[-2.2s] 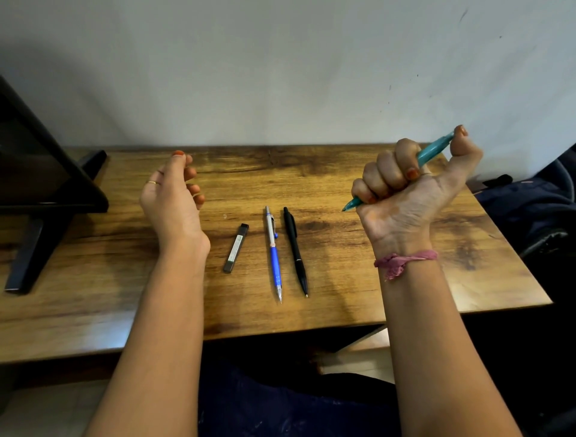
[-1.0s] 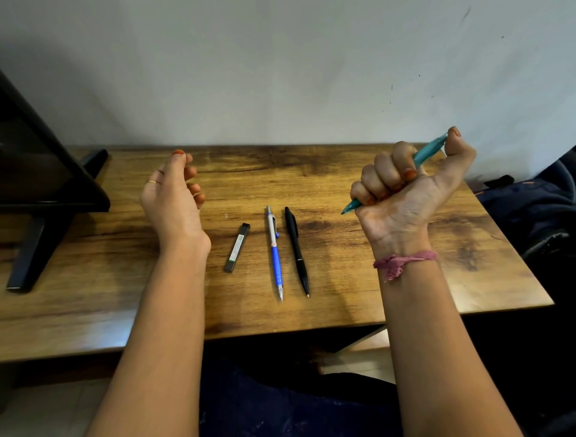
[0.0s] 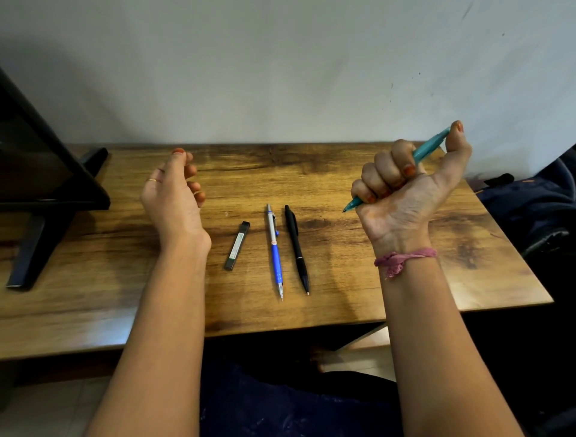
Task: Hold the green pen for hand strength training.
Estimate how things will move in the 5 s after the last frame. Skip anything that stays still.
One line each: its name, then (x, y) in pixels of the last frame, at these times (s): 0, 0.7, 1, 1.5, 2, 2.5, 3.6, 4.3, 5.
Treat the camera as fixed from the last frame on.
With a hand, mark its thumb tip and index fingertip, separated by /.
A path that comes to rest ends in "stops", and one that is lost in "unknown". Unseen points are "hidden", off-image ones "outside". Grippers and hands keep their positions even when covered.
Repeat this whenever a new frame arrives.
green pen: (398, 169) (396, 172) (398, 171) (396, 172) (394, 170) (394, 168) (383, 156) (390, 170) (386, 171)
right hand: (450, 132)/(411, 175) (446, 135)/(408, 175) (451, 133)/(411, 175) (448, 134)/(410, 175) (444, 132)/(407, 174) (443, 131)/(405, 172) (416, 131)/(387, 137) (446, 136)/(398, 171) (434, 133)/(395, 176)

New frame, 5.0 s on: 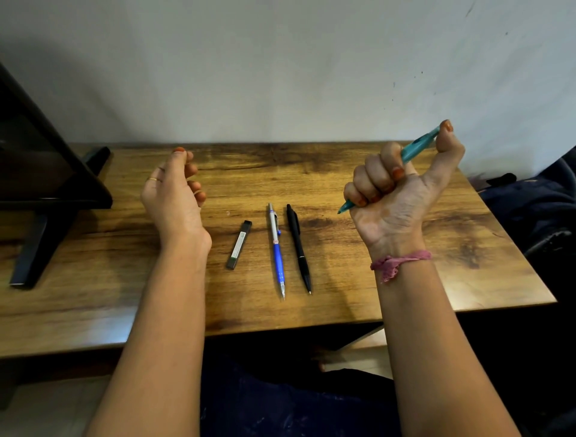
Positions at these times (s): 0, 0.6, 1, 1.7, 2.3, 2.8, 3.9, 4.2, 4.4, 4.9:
green pen: (390, 169) (390, 174) (392, 174) (391, 175) (394, 159) (391, 163) hidden hidden hidden (407, 165)
right hand: (438, 131)/(399, 174) (439, 137)/(401, 178) (441, 137)/(401, 178) (441, 136)/(402, 178) (431, 133)/(391, 142) (432, 139)/(395, 150) unknown

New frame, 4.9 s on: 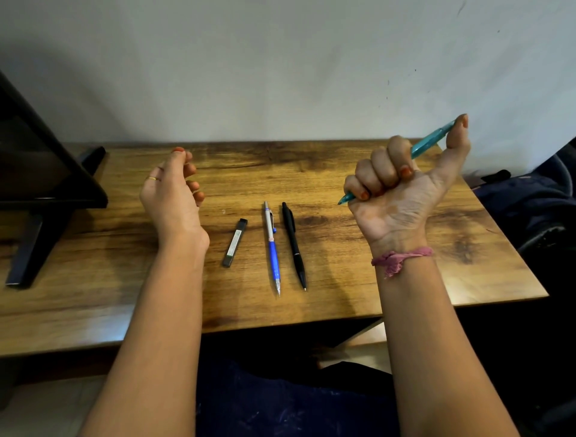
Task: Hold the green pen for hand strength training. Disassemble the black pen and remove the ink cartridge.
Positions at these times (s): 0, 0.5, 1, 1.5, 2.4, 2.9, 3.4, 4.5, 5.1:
green pen: (397, 161) (392, 165) (392, 163) (394, 164) (385, 167) (375, 159) (341, 181) (320, 241) (316, 242)
right hand: (451, 127)/(406, 172) (445, 127)/(404, 173) (442, 128)/(402, 171) (445, 130)/(402, 172) (435, 132)/(397, 172) (417, 130)/(377, 150) (345, 171)/(342, 168) (314, 227)/(323, 227) (292, 221)/(298, 221)

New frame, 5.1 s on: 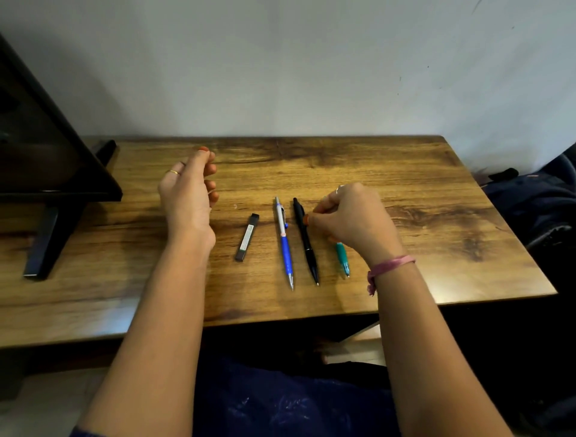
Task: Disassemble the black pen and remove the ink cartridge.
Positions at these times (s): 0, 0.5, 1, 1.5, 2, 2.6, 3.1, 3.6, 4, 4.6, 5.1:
black pen: (306, 241) (312, 224) (319, 179) (323, 185) (328, 185) (304, 187) (293, 188) (302, 193) (313, 200) (320, 197) (287, 188)
small black pen cap: hidden hidden (330, 123) (335, 125) (340, 124) hidden hidden (308, 207) stops
tiny pen end plug: hidden hidden hidden hidden hidden (314, 130) (300, 132) (312, 137) hidden hidden hidden
left hand: (205, 150)/(211, 155) (234, 149)/(238, 157) (320, 194)/(314, 181) (329, 201)/(323, 191) (335, 200)/(330, 192) (313, 195)/(306, 187) (303, 193)/(294, 187) (309, 198)/(302, 191) (322, 210)/(315, 197) (326, 208)/(320, 197) (296, 193)/(289, 186)
right hand: (306, 216)/(312, 217) (299, 211)/(308, 206) (319, 171)/(320, 161) (336, 137)/(327, 134) (336, 132)/(329, 126) (342, 144)/(338, 141) (307, 198)/(315, 199) (326, 149)/(321, 153) (325, 149)/(319, 144) (333, 149)/(326, 138) (331, 175)/(327, 166)

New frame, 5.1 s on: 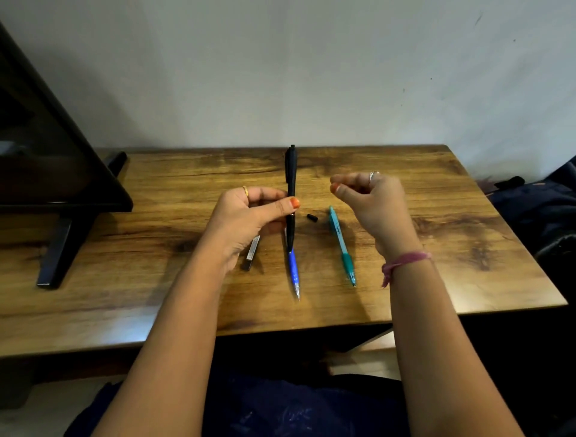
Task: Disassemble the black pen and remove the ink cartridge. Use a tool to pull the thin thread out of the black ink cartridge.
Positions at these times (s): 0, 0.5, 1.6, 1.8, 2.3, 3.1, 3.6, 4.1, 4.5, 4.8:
black pen: (291, 199) (294, 202) (311, 213) (323, 240) (315, 262) (308, 265) stops
slim lead refill case with white label: (253, 248) (253, 248) (253, 248) (253, 248) (251, 244) (243, 230) (219, 222) (210, 221) (237, 233) (248, 240)
black refill case cap: hidden hidden hidden hidden (258, 227) (270, 209) (292, 181) (253, 280) stops
left hand: (299, 204)/(293, 197) (302, 207)/(295, 199) (324, 220)/(314, 210) (273, 217)/(262, 216) (263, 239)/(238, 229) (260, 228)/(256, 216) (237, 221)/(232, 210) (229, 218)/(227, 204) (250, 235)/(255, 217) (258, 242)/(263, 225)
right hand: (334, 186)/(330, 177) (324, 205)/(318, 193) (311, 205)/(314, 200) (318, 228)/(323, 226) (307, 243)/(312, 242) (275, 203)/(275, 200) (299, 178)/(297, 176) (255, 269)/(248, 269) (277, 242)/(264, 231) (289, 240)/(276, 229)

